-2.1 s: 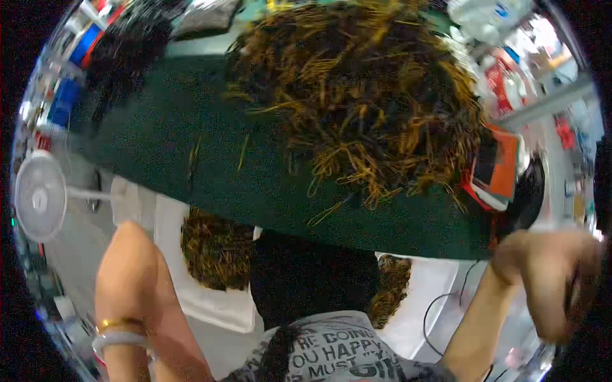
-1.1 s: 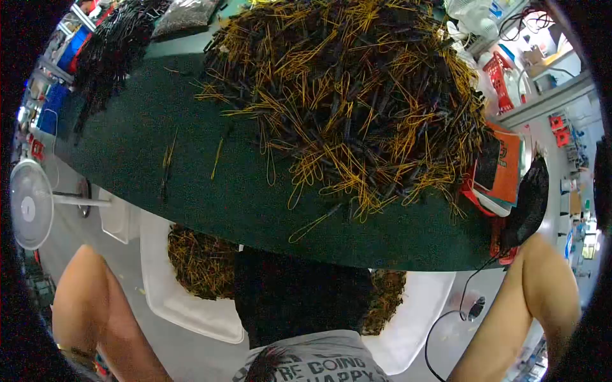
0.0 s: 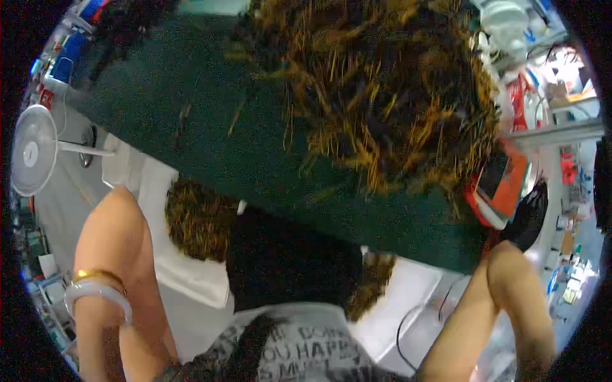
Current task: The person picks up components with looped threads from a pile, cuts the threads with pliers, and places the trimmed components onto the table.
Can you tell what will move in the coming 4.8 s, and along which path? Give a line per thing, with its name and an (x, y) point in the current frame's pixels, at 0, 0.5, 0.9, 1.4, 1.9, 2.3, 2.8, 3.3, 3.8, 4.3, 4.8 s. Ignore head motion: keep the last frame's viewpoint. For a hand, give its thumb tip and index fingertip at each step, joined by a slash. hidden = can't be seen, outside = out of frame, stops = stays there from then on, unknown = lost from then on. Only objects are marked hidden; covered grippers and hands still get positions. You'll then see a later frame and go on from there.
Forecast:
blue-handled cutting pliers: hidden (539, 334) (350, 137) (305, 181) (307, 169) (305, 173) (328, 161) (317, 175) (323, 182) (364, 125) (343, 141)
black component with yellow thread loop: (239, 113) (239, 113) (212, 122) (273, 168) (274, 177) (274, 182) (285, 182) (271, 216) (262, 223) (213, 145) (190, 102)

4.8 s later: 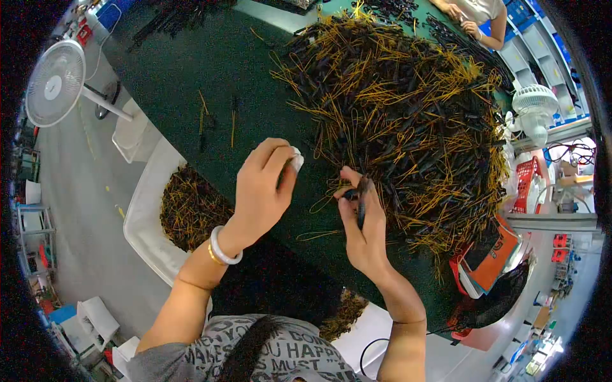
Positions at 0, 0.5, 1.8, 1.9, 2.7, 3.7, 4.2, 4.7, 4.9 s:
blue-handled cutting pliers: (361, 198) (316, 226) (332, 223) (331, 223) (335, 228) (335, 220) (323, 225) (321, 224) (344, 217)
black component with yellow thread loop: (306, 168) (297, 220) (287, 255) (285, 257) (285, 260) (247, 127) stops
black component with yellow thread loop: hidden hidden hidden hidden hidden (318, 199) (300, 225) (298, 217) (309, 241)
left hand: (293, 165)/(295, 156) (295, 167)/(307, 176) (315, 220)/(322, 230) (314, 221)/(321, 233) (316, 216)/(324, 226) (307, 172)/(316, 167) (302, 175)/(316, 185) (294, 171)/(308, 177) (316, 207)/(328, 210)
right hand: (344, 202)/(347, 173) (296, 241)/(288, 234) (324, 230)/(320, 191) (324, 232)/(319, 193) (325, 231)/(319, 208) (317, 222)/(323, 198) (295, 246)/(286, 233) (297, 243)/(287, 232) (325, 222)/(321, 199)

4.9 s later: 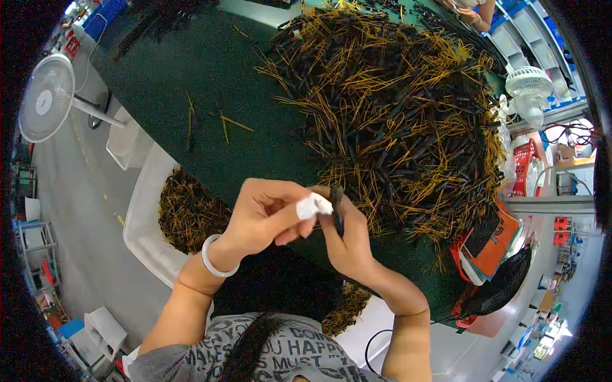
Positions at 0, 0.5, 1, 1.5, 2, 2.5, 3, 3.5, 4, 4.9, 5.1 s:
blue-handled cutting pliers: (337, 208) (328, 215) (329, 222) (335, 207) (342, 199) (333, 203) (322, 216) (324, 214) (338, 211) (328, 222) (323, 218)
black component with yellow thread loop: (298, 234) (282, 254) (281, 266) (278, 237) (236, 170) (210, 120) stops
black component with yellow thread loop: hidden hidden hidden hidden (291, 103) (313, 184) (288, 216) (287, 213) (287, 243) (271, 265) (267, 268)
left hand: (305, 199)/(318, 202) (307, 213)/(313, 224) (308, 217)/(317, 229) (296, 189)/(304, 191) (270, 99)/(271, 90) (297, 158)/(305, 151) (277, 165)/(295, 173) (278, 169)/(297, 178) (304, 198)/(320, 199) (307, 220)/(311, 233) (306, 221)/(309, 238)
right hand: (317, 214)/(312, 191) (319, 222)/(314, 179) (318, 228)/(311, 196) (325, 216)/(315, 194) (332, 209)/(320, 192) (314, 208)/(321, 184) (291, 240)/(281, 232) (294, 236)/(283, 229) (316, 218)/(309, 199) (327, 230)/(315, 200) (324, 226)/(311, 195)

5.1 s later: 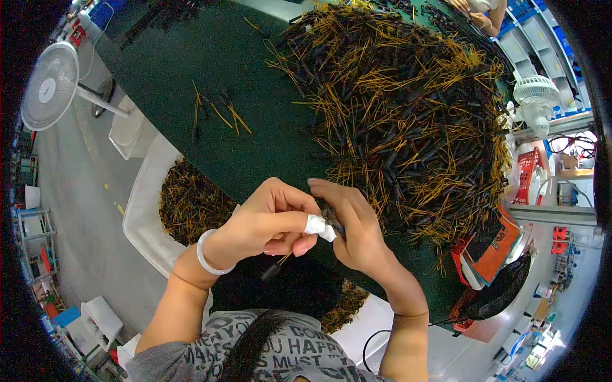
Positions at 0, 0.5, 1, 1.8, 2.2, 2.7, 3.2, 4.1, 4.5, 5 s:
blue-handled cutting pliers: (331, 217) (341, 211) (381, 210) (358, 225) (355, 227) (355, 229) (345, 229) (375, 207) (371, 180) (346, 129)
black component with yellow thread loop: (276, 267) (285, 253) (248, 117) (248, 117) (248, 117) (248, 117) (248, 117) hidden hidden hidden
black component with yellow thread loop: hidden hidden (337, 224) (335, 223) (334, 225) (321, 260) (307, 267) (253, 34) stops
black component with yellow thread loop: hidden hidden hidden hidden hidden hidden hidden hidden (318, 164) (291, 79)
left hand: (317, 220)/(318, 237) (313, 202)/(323, 210) (309, 226)/(308, 215) (338, 190)/(346, 193) (335, 188)/(342, 195) (337, 221)/(344, 227) (330, 230)/(333, 240) (275, 167)/(277, 151) (324, 178)/(323, 167) (319, 68)/(321, 80)
right hand: (331, 224)/(321, 193) (333, 215)/(324, 192) (364, 215)/(358, 199) (327, 242)/(327, 231) (324, 246)/(321, 234) (341, 231)/(338, 204) (339, 235)/(333, 199) (358, 212)/(347, 199) (355, 183)/(351, 170) (320, 125)/(330, 127)

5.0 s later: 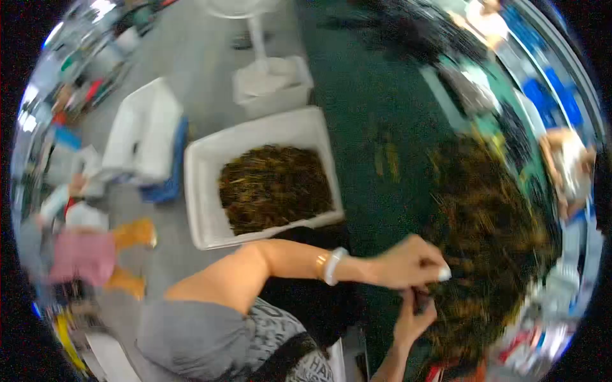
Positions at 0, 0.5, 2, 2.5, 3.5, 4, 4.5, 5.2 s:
blue-handled cutting pliers: (422, 300) (419, 293) (408, 310) (423, 297) (412, 300) stops
black component with yellow thread loop: (427, 290) (451, 290) (443, 327) (452, 221) stops
black component with yellow thread loop: hidden hidden hidden hidden (408, 284) (404, 293) (395, 298) (384, 310)
left hand: (443, 271)/(437, 272) (437, 260)/(436, 269) (421, 301)/(419, 309) (425, 249)/(435, 241) (428, 270)/(423, 276) (428, 267)/(428, 278) (429, 273)/(428, 282) (418, 298)/(413, 305)
right hand: (410, 288)/(413, 288) (401, 295)/(396, 285) (401, 303)/(415, 287) (413, 299)/(416, 288) (397, 298)/(398, 289) unknown

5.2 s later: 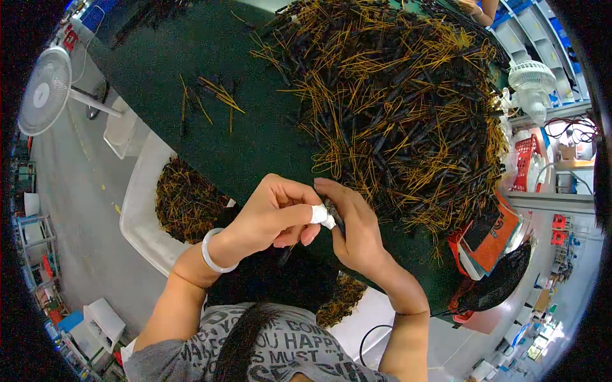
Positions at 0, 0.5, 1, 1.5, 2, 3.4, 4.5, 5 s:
blue-handled cutting pliers: (336, 216) (345, 205) (338, 205) (358, 190) (373, 194) (326, 218) (316, 224) (350, 205)
black component with yellow thread loop: (287, 253) (278, 219) (253, 154) (236, 105) stops
black component with yellow thread loop: hidden hidden hidden (328, 154) (331, 164) (303, 198) (301, 208) (325, 216)
left hand: (318, 210)/(321, 223) (297, 185)/(301, 189) (286, 97)/(282, 91) (305, 142)/(310, 128) (306, 143)/(307, 153) (299, 149)/(311, 163) (298, 163)/(308, 176) (317, 203)/(332, 209)
right hand: (330, 221)/(324, 188) (335, 212)/(326, 188) (333, 212)/(318, 199) (342, 195)/(343, 170) (343, 195)/(347, 176) (301, 223)/(294, 212) (300, 225)/(292, 216) (333, 199)/(335, 186)

